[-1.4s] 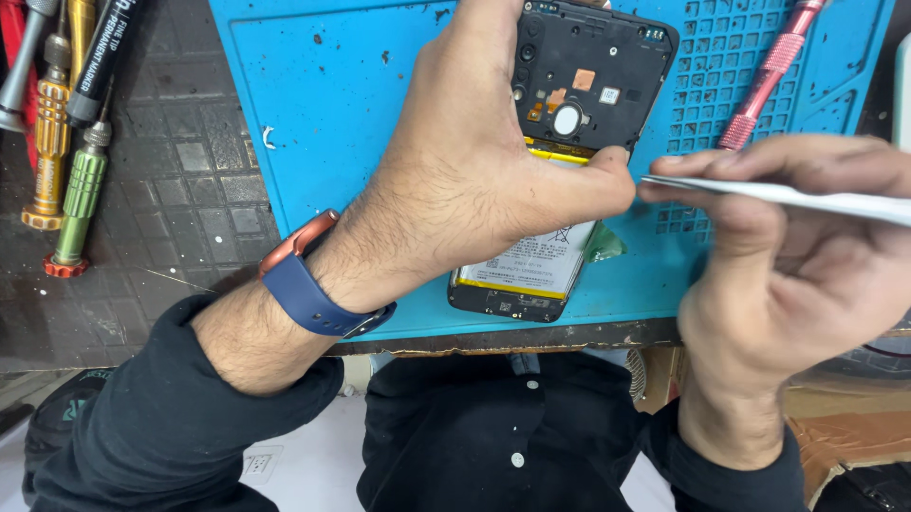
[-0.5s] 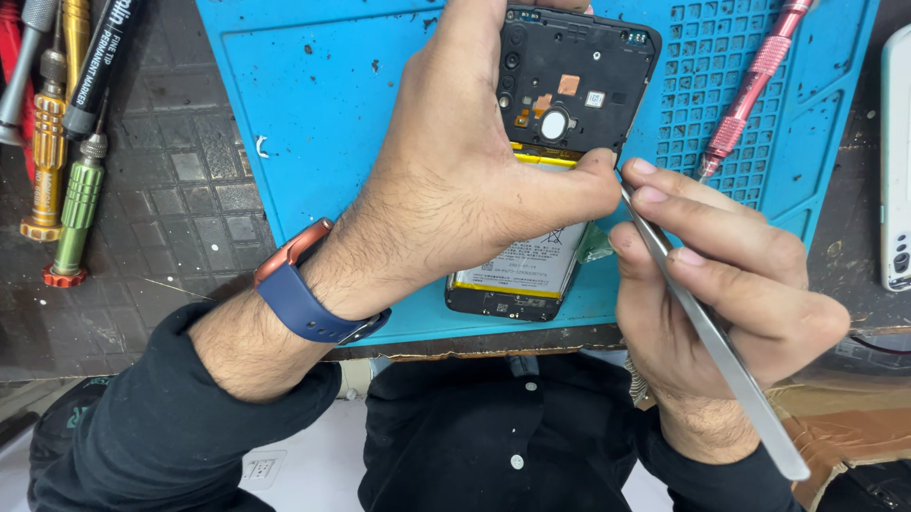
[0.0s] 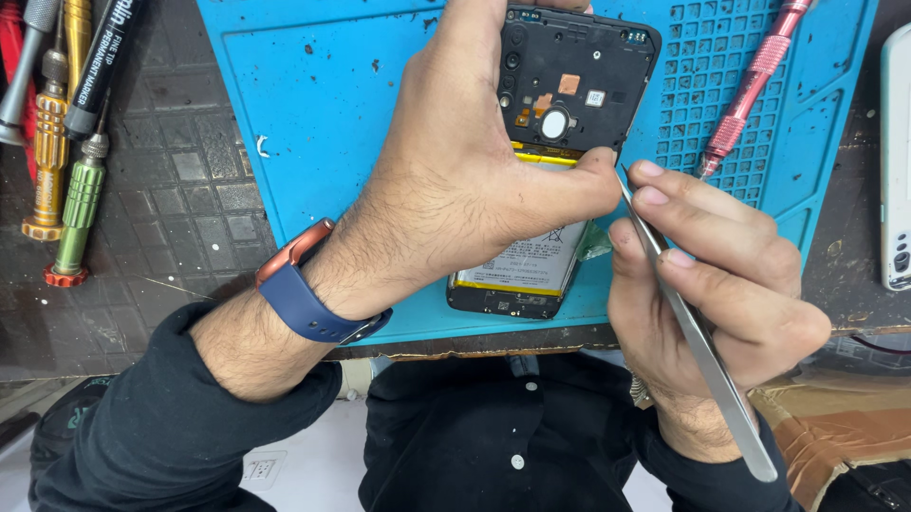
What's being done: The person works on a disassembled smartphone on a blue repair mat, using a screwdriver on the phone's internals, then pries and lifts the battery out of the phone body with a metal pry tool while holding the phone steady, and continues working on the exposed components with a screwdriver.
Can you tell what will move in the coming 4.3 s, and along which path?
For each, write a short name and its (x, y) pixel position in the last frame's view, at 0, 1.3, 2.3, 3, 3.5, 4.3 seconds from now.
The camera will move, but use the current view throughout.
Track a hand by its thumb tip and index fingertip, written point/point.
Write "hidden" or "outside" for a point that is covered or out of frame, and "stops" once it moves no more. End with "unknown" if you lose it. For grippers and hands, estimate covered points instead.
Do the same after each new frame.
opened black smartphone: (548, 156) (527, 184) (528, 189) (527, 193) (520, 180) (531, 160)
metal tweezers: (693, 324) (709, 342) (616, 281) (706, 330) (713, 130) (727, 115)
left hand: (609, 156)/outside (580, 184)/(535, 35) (577, 182)/(542, 41) (576, 174)/(533, 48) (567, 169)/(524, 31) (585, 160)/(568, 28)
right hand: (607, 226)/(682, 253) (608, 241)/(715, 277) (677, 276)/(615, 209) (672, 269)/(663, 220) (645, 132)/(669, 106) (627, 166)/(664, 100)

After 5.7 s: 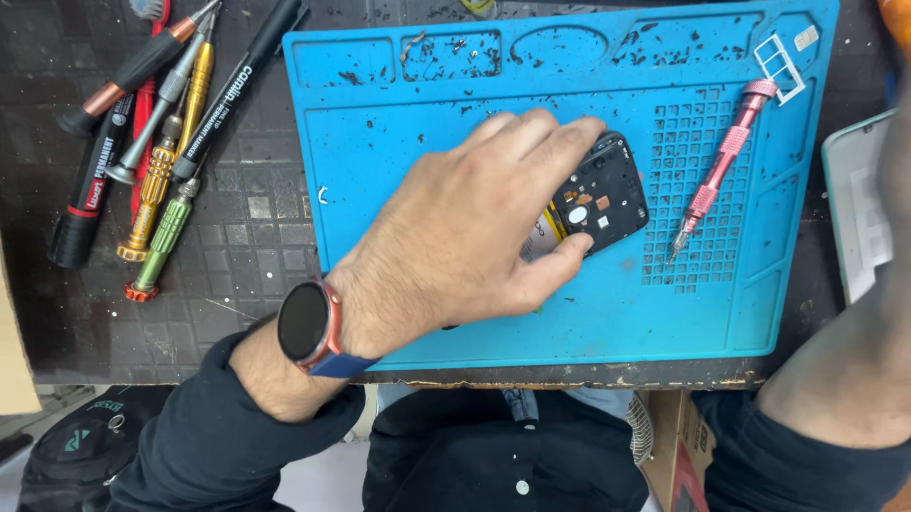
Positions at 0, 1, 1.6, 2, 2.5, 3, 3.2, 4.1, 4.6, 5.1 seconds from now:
opened black smartphone: (548, 225) (578, 224) (575, 219) stops
pink precision screwdriver: (723, 162) (721, 30) (643, 47) (819, 33) (748, 281) (737, 280) (738, 281) (739, 289) (660, 279) (701, 301)
left hand: (577, 251)/(587, 121) (577, 283)/(623, 152) (585, 277)/(615, 163) (591, 280)/(623, 166) (618, 251)/(626, 181) (612, 242)/(622, 183) (615, 242)/(621, 181) (617, 247)/(616, 182) (615, 252)/(615, 185) (617, 255)/(615, 184)
right hand: (844, 70)/(850, 76) (788, 88)/(783, 72) (700, 49)/(721, 43) (866, 113)/(809, 83) (737, 274)/(813, 270) (713, 277)/(800, 287) (710, 279)/(799, 290) (705, 284)/(789, 292) (697, 302)/(718, 287) (683, 294)/(725, 296)

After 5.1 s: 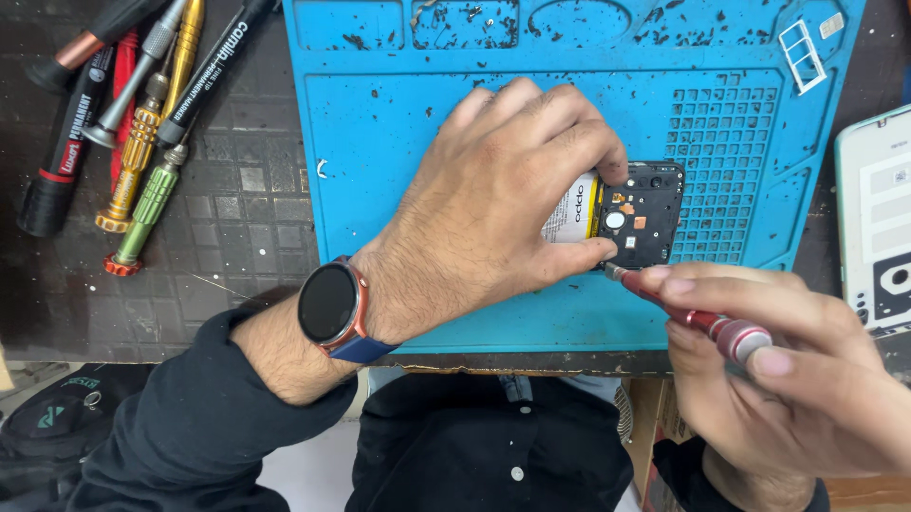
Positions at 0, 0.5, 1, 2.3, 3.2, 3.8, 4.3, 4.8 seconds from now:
pink precision screwdriver: (683, 309) (697, 315) (689, 297) (695, 309) (706, 308) (861, 127) outside outside
left hand: (602, 254)/(605, 180) (606, 253)/(611, 177) (609, 251)/(615, 170) (611, 247)/(618, 169) (613, 241)/(622, 167) (586, 269)/(646, 137) (573, 258)/(632, 131) (578, 271)/(625, 139)
right hand: (666, 298)/(707, 303) (664, 298)/(772, 311) (667, 297)/(735, 291) (648, 292)/(745, 287) (653, 273)/(785, 336) (773, 158)/outside outside outside

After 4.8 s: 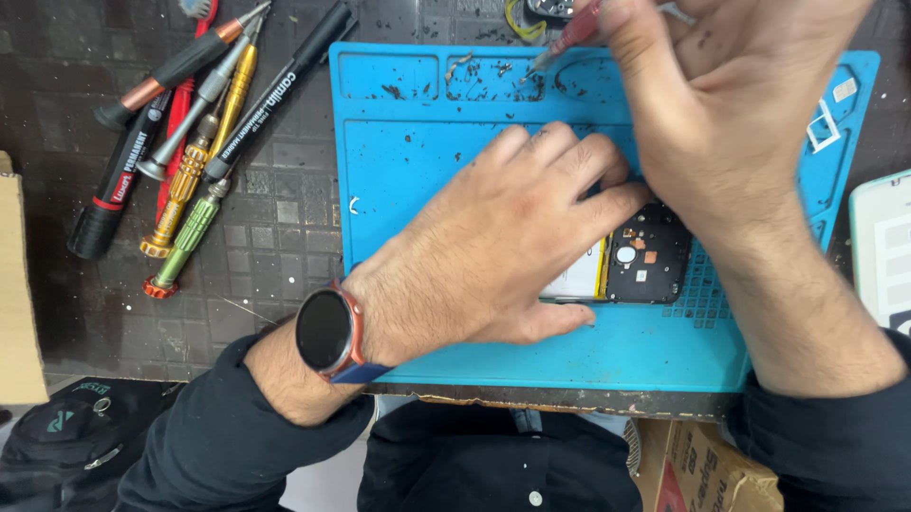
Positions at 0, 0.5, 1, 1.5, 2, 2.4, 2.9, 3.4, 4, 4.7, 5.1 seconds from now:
pink precision screwdriver: (581, 26) (757, 86) (744, 78) (798, 78) (784, 86) (771, 83) (755, 96) (752, 98) (749, 84) (721, 133) (722, 134)
left hand: (583, 324)/(632, 205) (628, 205)/(618, 136) (606, 174)/(597, 163) (594, 149)/(586, 137) (596, 151)/(591, 137) (603, 152)/(599, 127) (594, 155)/(581, 150) (583, 167)/(570, 168) (589, 162)/(579, 159) (592, 174)/(578, 171) (589, 176)/(576, 173)
right hand: (628, 5)/outside (770, 86)/(773, 92) (733, 71)/(768, 59) (771, 93)/(823, 46) (767, 93)/(776, 91) (756, 86)/(758, 91) (738, 92)/(745, 96) (733, 102)/(743, 98) (791, 87)/(756, 90) (720, 139)/(789, 64) (708, 127)/(752, 94)

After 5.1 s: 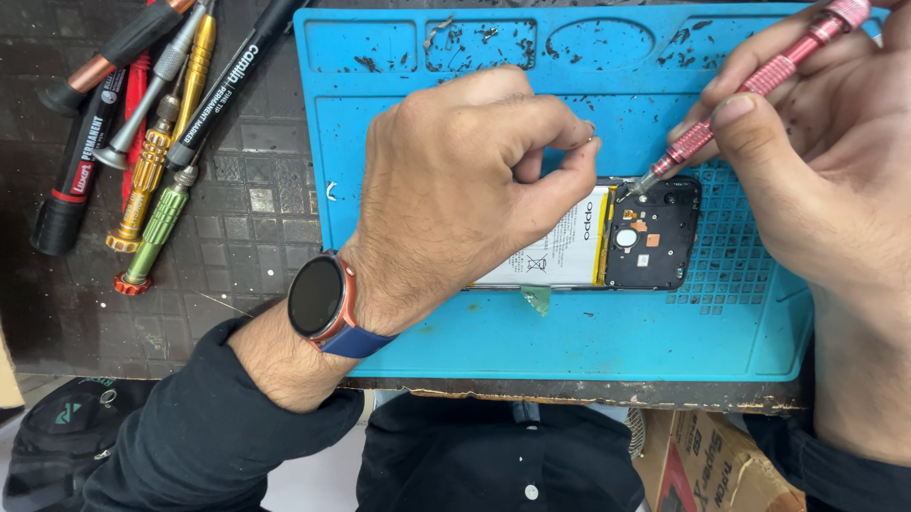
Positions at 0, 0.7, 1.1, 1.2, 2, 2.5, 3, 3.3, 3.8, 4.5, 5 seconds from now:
pink precision screwdriver: (740, 100) (721, 231) (716, 223) (708, 220) (717, 224) (721, 214) (718, 217) (718, 218) (718, 220) (709, 213) (800, 182)
left hand: (589, 149)/(574, 146) (606, 154)/(596, 147) (594, 160)/(591, 154) (594, 163)/(601, 148) (618, 173)/(622, 156) (603, 172)/(618, 151) (606, 162)/(613, 144) (603, 159)/(613, 138) (600, 155)/(612, 135) (602, 156)/(613, 134) (593, 164)/(610, 138)
right hand: (725, 92)/(775, 51) (667, 250)/(773, 201) (688, 239)/(800, 213) (693, 231)/(797, 214) (683, 230)/(797, 211) (698, 216)/(818, 200) (686, 243)/(815, 215) (686, 242)/(818, 216) (679, 231)/(806, 214) (682, 224)/(800, 208) (771, 173)/(817, 153)

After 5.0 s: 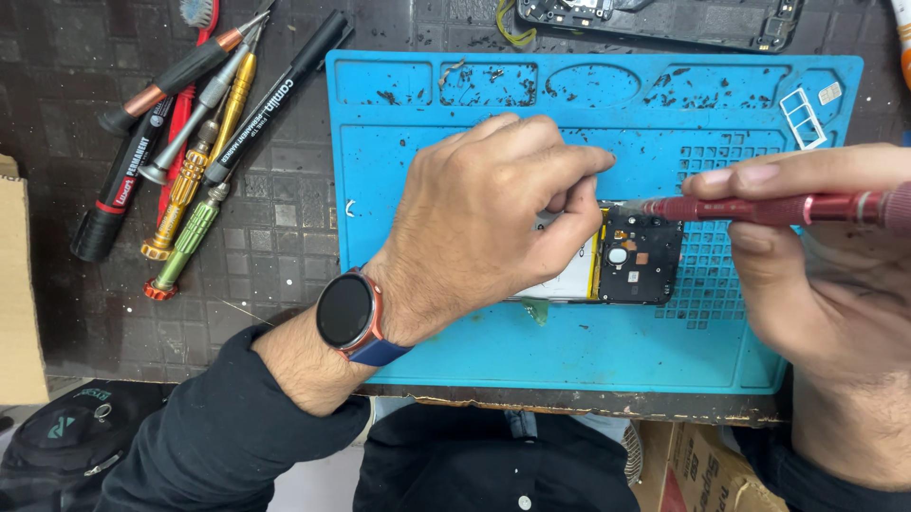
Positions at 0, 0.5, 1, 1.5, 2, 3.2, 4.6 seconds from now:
pink precision screwdriver: (762, 209) (754, 198) (755, 195) (758, 184) (750, 246) (682, 272) (673, 286)
left hand: (584, 190)/(598, 167) (587, 193)/(597, 173) (589, 188)/(600, 169) (581, 211)/(608, 158) (589, 203)/(606, 173) (516, 97)/(532, 77) (557, 157)/(538, 143)
right hand: (738, 201)/(775, 184) (728, 191)/(752, 170) (726, 188)/(752, 171) (774, 213)/(776, 175) (719, 249)/(785, 203) (681, 277)/(731, 271) (655, 308)/(716, 299)

